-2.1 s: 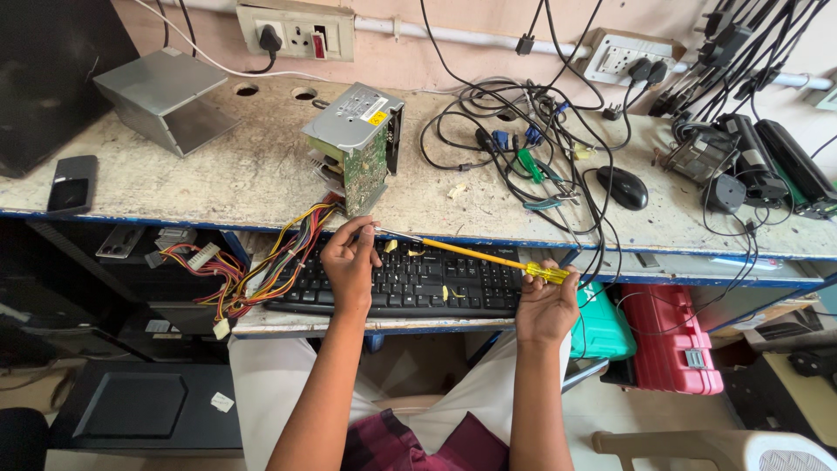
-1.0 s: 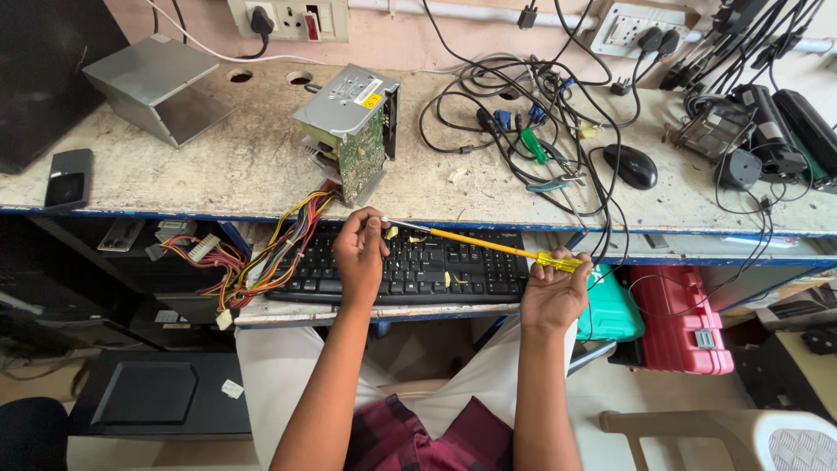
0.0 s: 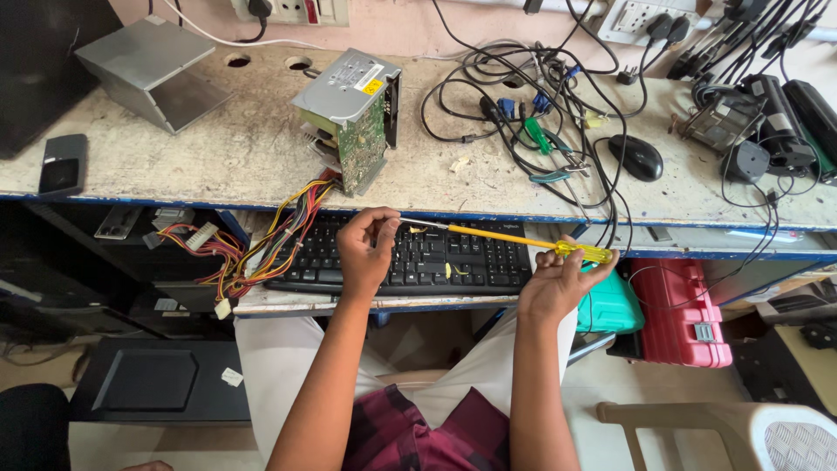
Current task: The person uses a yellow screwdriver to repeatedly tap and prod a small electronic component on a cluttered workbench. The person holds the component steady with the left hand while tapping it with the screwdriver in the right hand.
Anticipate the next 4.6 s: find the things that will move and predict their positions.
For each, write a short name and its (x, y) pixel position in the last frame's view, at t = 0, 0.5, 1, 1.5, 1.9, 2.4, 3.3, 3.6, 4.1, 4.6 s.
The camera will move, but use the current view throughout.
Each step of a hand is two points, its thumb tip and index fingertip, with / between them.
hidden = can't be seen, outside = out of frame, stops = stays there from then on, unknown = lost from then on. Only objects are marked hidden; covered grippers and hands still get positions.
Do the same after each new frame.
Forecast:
long yellow screwdriver: (510, 238) (508, 238) (509, 236) (503, 234) (502, 232) (493, 223) stops
left hand: (397, 220)/(397, 217) (393, 217)/(394, 215) (397, 213)/(395, 212) (386, 210)/(390, 201) (354, 206)/(360, 192) (362, 216)/(338, 190) (363, 215)/(348, 198) (364, 215)/(349, 198) (368, 214)/(353, 197) (371, 213)/(364, 191)
right hand: (581, 251)/(613, 248) (579, 249)/(614, 248) (577, 247)/(614, 246) (571, 247)/(604, 244) (571, 245)/(603, 243) (554, 238)/(593, 240) (547, 240)/(583, 241) (546, 239)/(582, 240) (549, 241)/(587, 243) (550, 242)/(590, 244)

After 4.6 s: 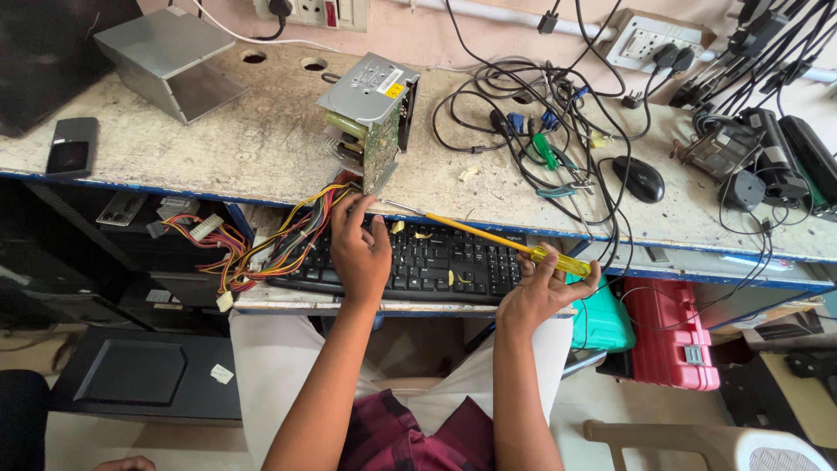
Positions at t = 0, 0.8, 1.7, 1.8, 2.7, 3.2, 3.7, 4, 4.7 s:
long yellow screwdriver: (493, 237) (492, 234) (497, 239) (497, 239) (552, 209) (555, 214) (546, 230) (547, 232) (562, 235)
left hand: (378, 216)/(374, 194) (381, 215)/(378, 196) (384, 219)/(382, 199) (384, 218)/(382, 199) (389, 218)/(375, 199) (392, 220)/(382, 205) (412, 211)/(402, 190) (448, 191)/(437, 167) (442, 171)/(443, 161)
right hand: (552, 256)/(591, 260) (554, 253)/(593, 258) (560, 256)/(601, 264) (560, 256)/(601, 265) (598, 235)/(651, 251) (608, 242)/(666, 262) (613, 250)/(658, 263) (618, 259)/(655, 268) (627, 265)/(665, 282)

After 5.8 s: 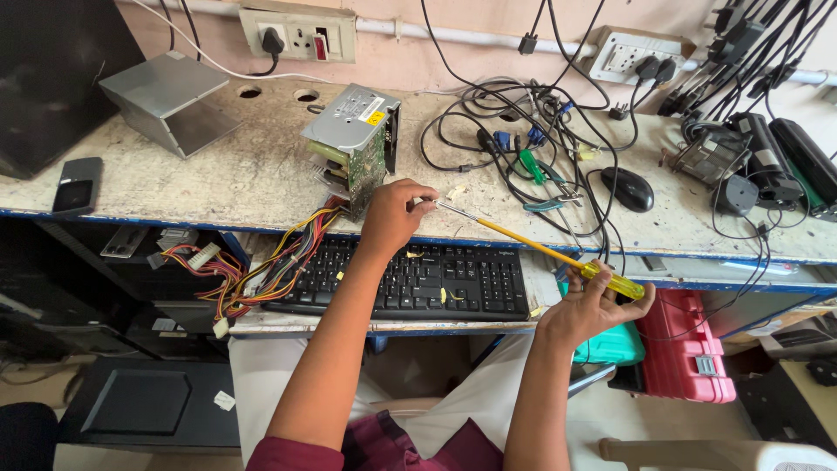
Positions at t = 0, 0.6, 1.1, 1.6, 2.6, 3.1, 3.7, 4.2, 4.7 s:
long yellow screwdriver: (543, 249) (540, 253) (522, 250) (483, 249) (473, 243) stops
left hand: (436, 207)/(436, 195) (441, 225)/(442, 210) (378, 235)/(370, 224) (367, 241)/(352, 221) (368, 242)/(351, 219) (369, 243)/(352, 219) (370, 245)/(353, 220) (380, 248)/(353, 214) (378, 247)/(354, 215)
right hand: (609, 272)/(650, 284) (607, 274)/(640, 281) (589, 270)/(622, 274) (546, 263)/(585, 267) (548, 266)/(577, 258) (555, 264)/(580, 252) (561, 265)/(580, 251) (546, 263)/(577, 250) (571, 270)/(580, 251)

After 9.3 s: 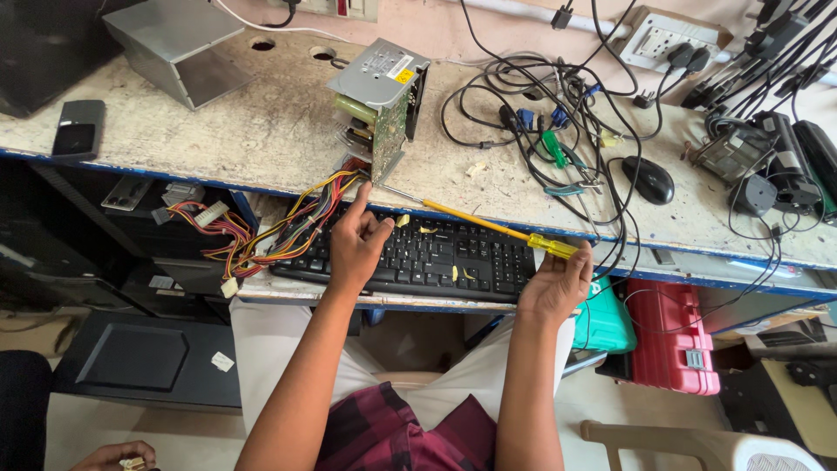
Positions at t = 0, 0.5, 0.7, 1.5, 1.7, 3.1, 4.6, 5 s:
long yellow screwdriver: (481, 222) (479, 223) (480, 222) (484, 219) (484, 222) (494, 225) (541, 200) (532, 201)
left hand: (391, 223)/(370, 183) (389, 224)/(369, 184) (388, 224)/(367, 184) (388, 225)/(368, 185) (387, 224)/(368, 185) (387, 218)/(373, 190) (491, 176)/(490, 167) (498, 164)/(493, 164)
right hand: (587, 257)/(584, 240) (586, 258)/(580, 243) (588, 260)/(586, 243) (589, 259)/(593, 241) (593, 260)/(594, 239) (575, 253)/(582, 259) (584, 265)/(589, 272) (583, 263)/(587, 268)

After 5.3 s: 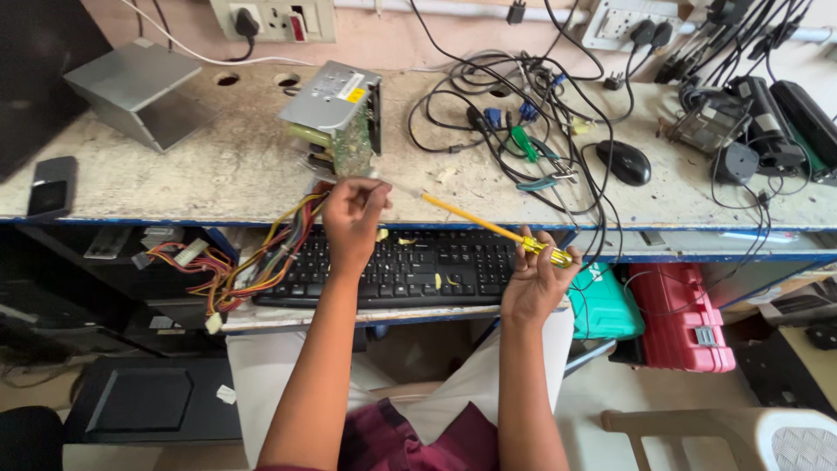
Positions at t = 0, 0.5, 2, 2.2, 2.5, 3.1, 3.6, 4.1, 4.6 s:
long yellow screwdriver: (481, 221) (473, 226) (473, 230) (475, 229) (486, 218) (485, 173) (485, 173) (490, 174) (494, 174)
left hand: (388, 187)/(384, 186) (349, 201)/(354, 199) (354, 210)/(363, 201) (356, 210)/(365, 196) (365, 208)/(361, 191) (368, 209)/(335, 178) (371, 210)/(339, 177) stops
right hand: (552, 248)/(568, 247) (551, 246)/(570, 241) (534, 241)/(574, 233) (538, 242)/(574, 234) (550, 239)/(587, 235) (559, 194)/(618, 194) (556, 192)/(618, 192) (579, 198)/(644, 193) (597, 203)/(658, 194)

